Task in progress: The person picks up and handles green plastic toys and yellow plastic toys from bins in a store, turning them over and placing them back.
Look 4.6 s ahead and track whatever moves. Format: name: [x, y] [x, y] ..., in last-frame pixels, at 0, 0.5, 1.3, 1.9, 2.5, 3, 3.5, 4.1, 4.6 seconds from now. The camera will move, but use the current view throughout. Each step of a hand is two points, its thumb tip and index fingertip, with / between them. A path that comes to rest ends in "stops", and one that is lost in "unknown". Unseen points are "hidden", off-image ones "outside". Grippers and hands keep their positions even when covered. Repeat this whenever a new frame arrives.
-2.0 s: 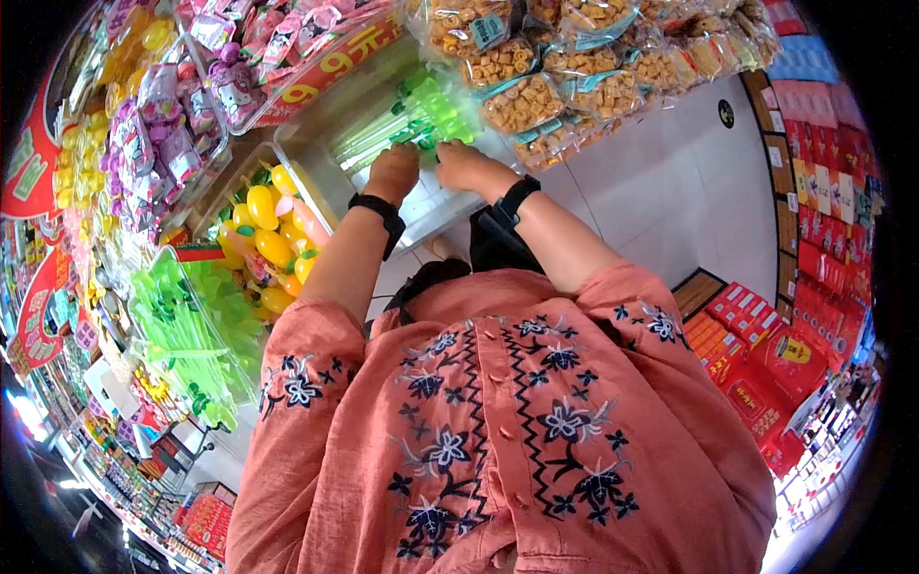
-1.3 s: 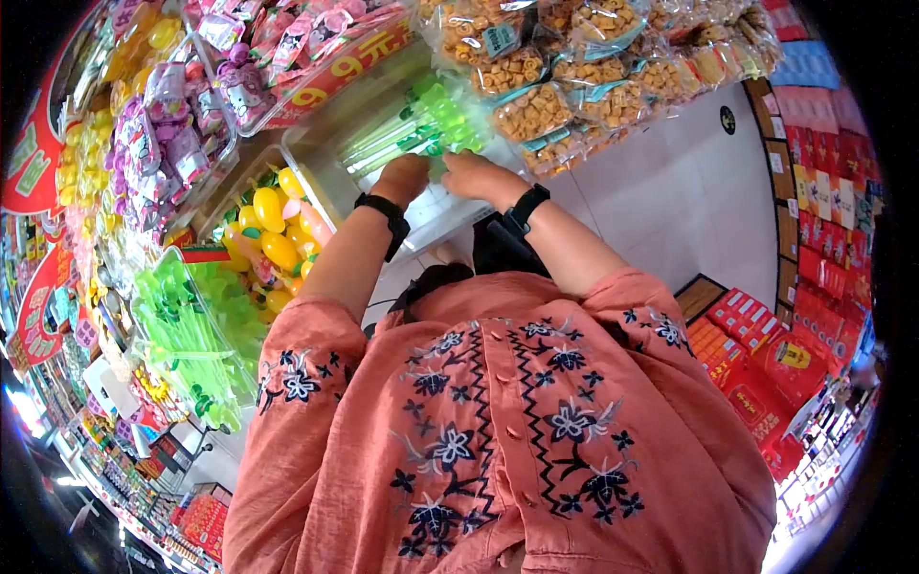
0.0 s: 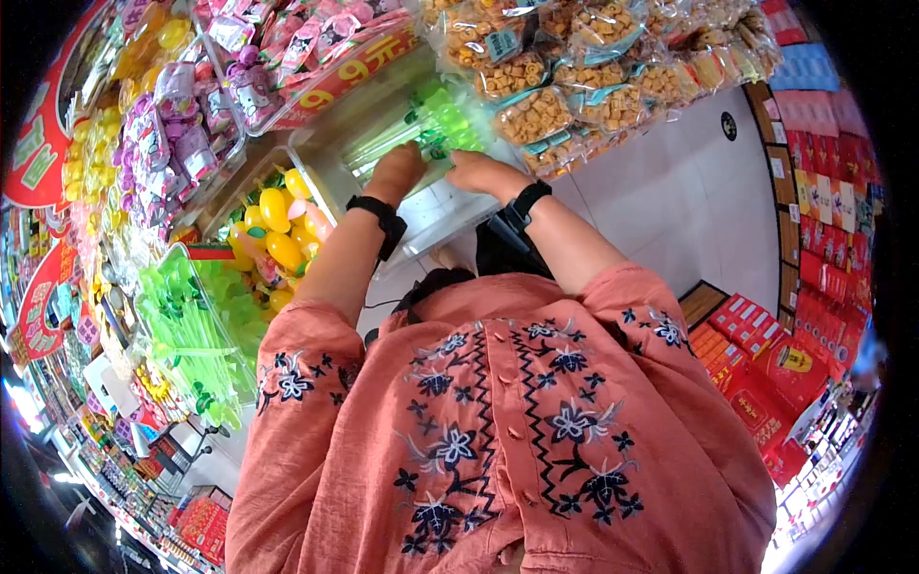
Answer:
green plastic rose-shaped toy: hidden hidden hidden [183, 404] [176, 400] [175, 435] [200, 400] [250, 282] [416, 197]
left hand: [422, 163]/[412, 155] [412, 117]/[403, 111] [414, 146]/[415, 138] [237, 344]/[236, 323] [226, 423]/[224, 407] [198, 413]/[198, 397] [196, 354]/[200, 331] [276, 237]/[288, 232] [410, 165]/[407, 160]
right hand: [452, 173]/[455, 162] [456, 174]/[456, 158] [438, 180]/[443, 172] [274, 276]/[276, 269] [207, 366]/[203, 349] [207, 388]/[217, 382] [264, 351]/[268, 345] [366, 262]/[367, 257] [464, 208]/[469, 203]

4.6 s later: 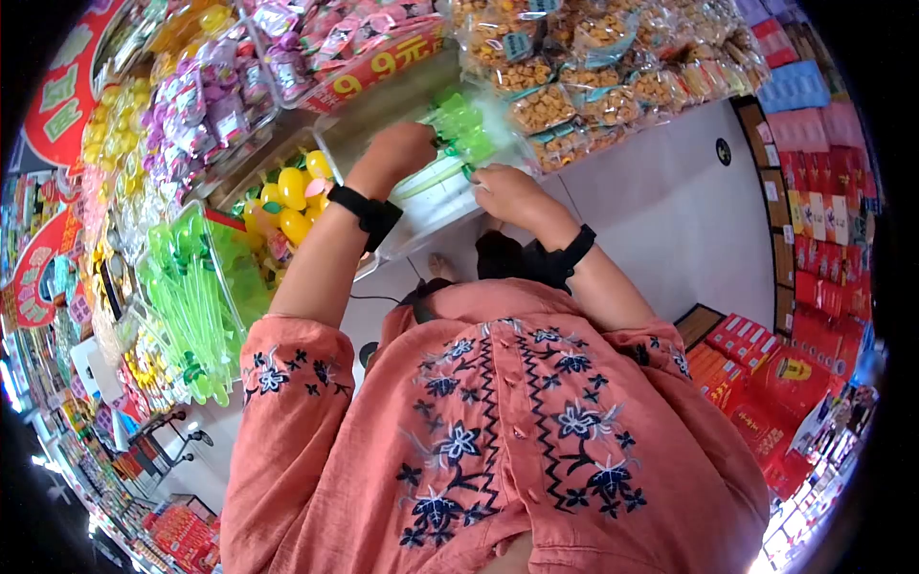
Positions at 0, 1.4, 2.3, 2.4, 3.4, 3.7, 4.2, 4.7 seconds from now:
green plastic rose-shaped toy: hidden hidden hidden hidden [136, 419] [149, 423] [217, 292] [371, 157]
left hand: [429, 149]/[426, 146] [463, 170]/[452, 165] [160, 377]/[154, 376] [157, 379]/[154, 379] [140, 417]/[143, 415] [142, 432]/[142, 419] [192, 307]/[210, 285] [336, 184]/[329, 154]
right hand: [477, 190]/[481, 189] [476, 197]/[488, 197] [320, 250]/[318, 251] [317, 253]/[318, 254] [277, 289]/[282, 285] [210, 369]/[204, 346] [260, 228]/[265, 246] [443, 134]/[421, 140]

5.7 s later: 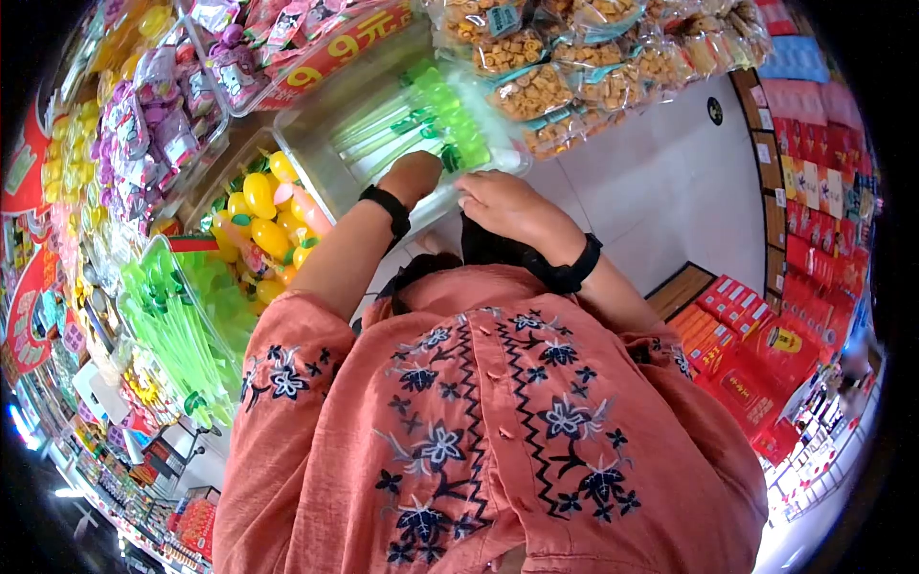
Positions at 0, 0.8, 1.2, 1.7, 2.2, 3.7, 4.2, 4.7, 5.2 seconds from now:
green plastic rose-shaped toy: hidden hidden hidden hidden hidden [191, 297] [418, 191] [440, 175] [439, 175]
left hand: [430, 174]/[429, 175] [432, 176]/[430, 179] [433, 175]/[426, 177] [372, 199]/[350, 203] [193, 408]/[188, 406] [202, 397]/[195, 391] [393, 225]/[383, 215] [417, 204]/[414, 194] [430, 195]/[421, 180]
right hand: [463, 203]/[460, 188] [459, 203]/[464, 196] [458, 203]/[456, 190] [393, 208]/[387, 198] [261, 333]/[265, 324] [275, 371]/[276, 359] [426, 279]/[427, 276] [453, 246]/[451, 244] [462, 233]/[461, 232]

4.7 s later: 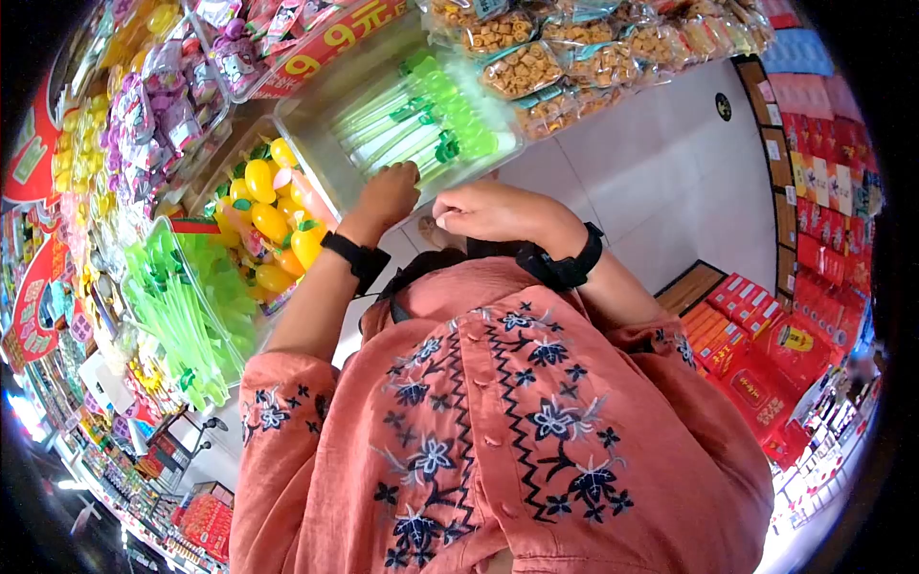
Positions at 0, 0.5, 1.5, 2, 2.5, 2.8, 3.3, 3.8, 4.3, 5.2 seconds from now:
green plastic rose-shaped toy: hidden hidden hidden hidden hidden hidden hidden hidden [176, 336] [176, 273]
left hand: [414, 187]/[411, 178] [427, 179]/[418, 165] [467, 156]/[459, 146] [474, 155]/[470, 142] [478, 148]/[467, 140] [459, 80]/[442, 79] [291, 251]/[296, 243] [203, 340]/[200, 337] [184, 338]/[177, 338] [205, 312]/[219, 296]
right hand: [444, 223]/[444, 222] [454, 211]/[455, 211] [464, 193]/[464, 190] [470, 195]/[468, 189] [475, 193]/[470, 187] [492, 162]/[480, 162] [353, 176]/[350, 170] [198, 279]/[204, 277] [194, 286]/[202, 286] [155, 277]/[166, 284]

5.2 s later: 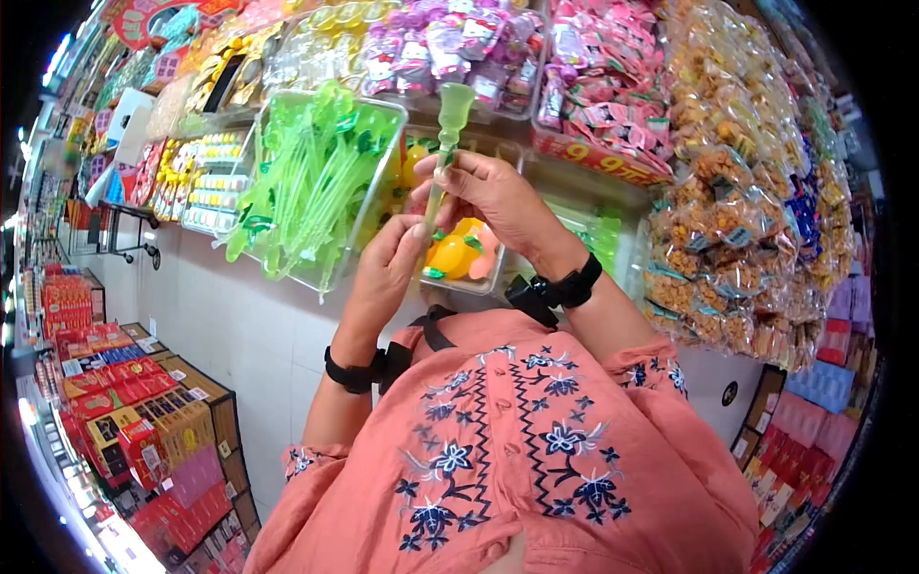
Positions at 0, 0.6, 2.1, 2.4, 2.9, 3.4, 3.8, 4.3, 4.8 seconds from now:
green plastic rose-shaped toy: [438, 179] [525, 217] [573, 212] [569, 202] [565, 204] [568, 201] [568, 202] hidden hidden
left hand: [419, 228]/[431, 229] [490, 153]/[490, 142] [497, 189]/[500, 193] [495, 199]/[497, 202] [488, 209]/[490, 214] [493, 217]/[493, 224] [480, 213]/[481, 219] [384, 180]/[386, 173] [323, 202]/[314, 191]
right hand: [445, 166]/[425, 175] [522, 209]/[525, 223] [576, 214]/[577, 208] [579, 203]/[577, 202] [572, 201]/[570, 203] [569, 204]/[565, 194] [576, 204]/[571, 198] [498, 159]/[489, 160] [382, 176]/[376, 178]

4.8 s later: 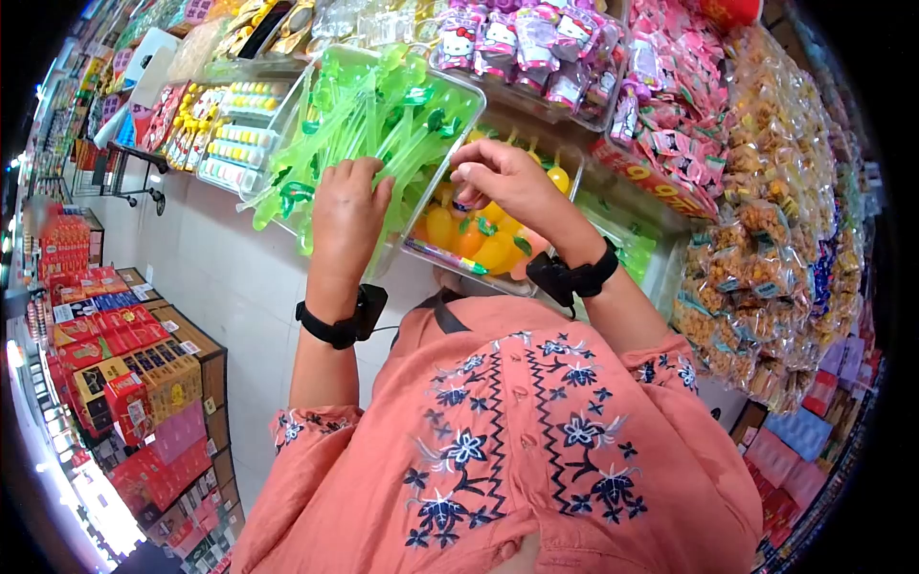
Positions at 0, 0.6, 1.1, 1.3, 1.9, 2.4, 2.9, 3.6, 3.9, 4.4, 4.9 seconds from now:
green plastic rose-shaped toy: [385, 172] [406, 169] [513, 178] [548, 190] [636, 220] [609, 227] stops
left hand: [387, 181]/[377, 168] [385, 197]/[381, 192] [499, 237]/[495, 229] [534, 246]/[527, 239] [578, 249]/[568, 241] [560, 250]/[551, 244] [558, 253]/[548, 247] [550, 258]/[540, 254] [548, 257]/[537, 251] [549, 257]/[538, 251] [541, 259]/[532, 253]
right hand: [464, 167]/[452, 166] [453, 159]/[437, 161] [530, 176]/[504, 175] [564, 191]/[539, 185] [637, 218]/[633, 206] [614, 231]/[610, 233] [611, 224]/[609, 216] [609, 221]/[605, 215] [611, 220]/[607, 214] [611, 222]/[606, 217] [609, 228]/[603, 217]

